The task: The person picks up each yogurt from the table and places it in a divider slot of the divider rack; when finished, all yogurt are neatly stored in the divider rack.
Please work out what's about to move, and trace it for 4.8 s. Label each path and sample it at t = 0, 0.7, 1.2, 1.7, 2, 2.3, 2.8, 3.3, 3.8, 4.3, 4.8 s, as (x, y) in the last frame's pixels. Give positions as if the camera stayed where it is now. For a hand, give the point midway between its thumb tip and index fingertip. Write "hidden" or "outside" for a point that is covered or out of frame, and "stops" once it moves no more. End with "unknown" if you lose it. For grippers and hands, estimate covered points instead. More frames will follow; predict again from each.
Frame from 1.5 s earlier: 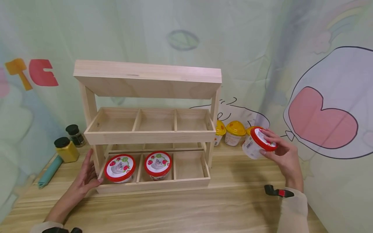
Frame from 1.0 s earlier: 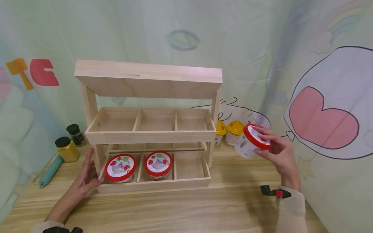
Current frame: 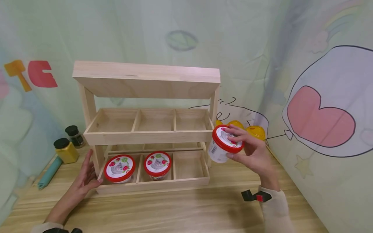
white yogurt cup with red lid: (224, 144) (203, 156) (197, 161) (192, 163) (192, 159) (192, 157) (189, 161) stops
right hand: (221, 146) (200, 159) (193, 164) (187, 165) (186, 162) (185, 160) (183, 166) (183, 167) (179, 165) (192, 159) (206, 147)

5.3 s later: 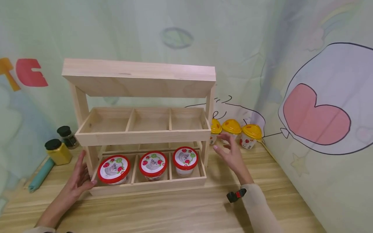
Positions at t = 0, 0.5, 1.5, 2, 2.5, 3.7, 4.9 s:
white yogurt cup with yellow lid: (214, 131) (214, 131) (214, 129) (213, 129) (214, 129) (223, 119) (234, 112)
right hand: (210, 139) (210, 133) (202, 128) (199, 131) (203, 132) (218, 116) (235, 108)

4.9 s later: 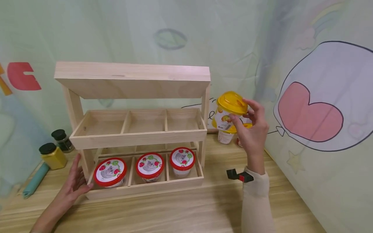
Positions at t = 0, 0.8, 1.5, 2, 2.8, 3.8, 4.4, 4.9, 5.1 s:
white yogurt cup with yellow lid: (229, 111) (209, 112) (176, 110) (155, 109) (118, 110) (102, 116) stops
right hand: (230, 108) (211, 113) (179, 111) (158, 109) (120, 108) (101, 114) (109, 114) (147, 117) (162, 117)

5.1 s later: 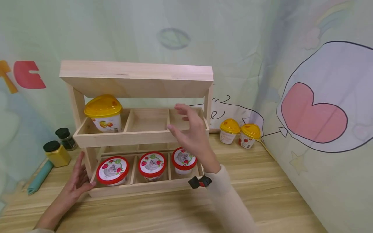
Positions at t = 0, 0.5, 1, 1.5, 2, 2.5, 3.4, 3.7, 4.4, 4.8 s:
right hand: (165, 116) (193, 113) (208, 110) (223, 115) (220, 124) (220, 126) (218, 130) (219, 131) (220, 131) (222, 126)

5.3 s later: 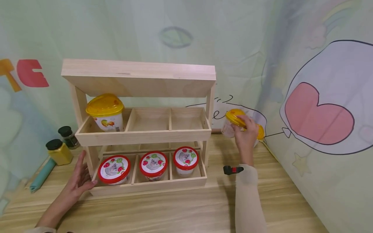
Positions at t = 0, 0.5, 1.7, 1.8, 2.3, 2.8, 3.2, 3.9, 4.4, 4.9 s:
white yogurt cup with yellow lid: (234, 122) (239, 116) (229, 104) (225, 103) (194, 105) (177, 106) (159, 106) (146, 111) stops
right hand: (227, 119) (233, 112) (230, 106) (227, 107) (199, 111) (180, 111) (161, 109) (143, 113) (144, 115) (158, 114)

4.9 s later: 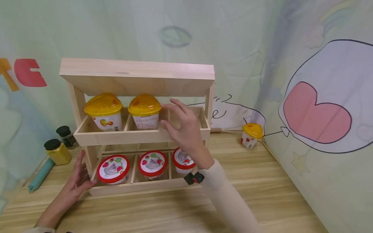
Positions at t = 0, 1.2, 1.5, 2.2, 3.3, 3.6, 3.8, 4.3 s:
right hand: (157, 114) (205, 119) (212, 118) (230, 117) (238, 125) (239, 126) (240, 126) (239, 129)

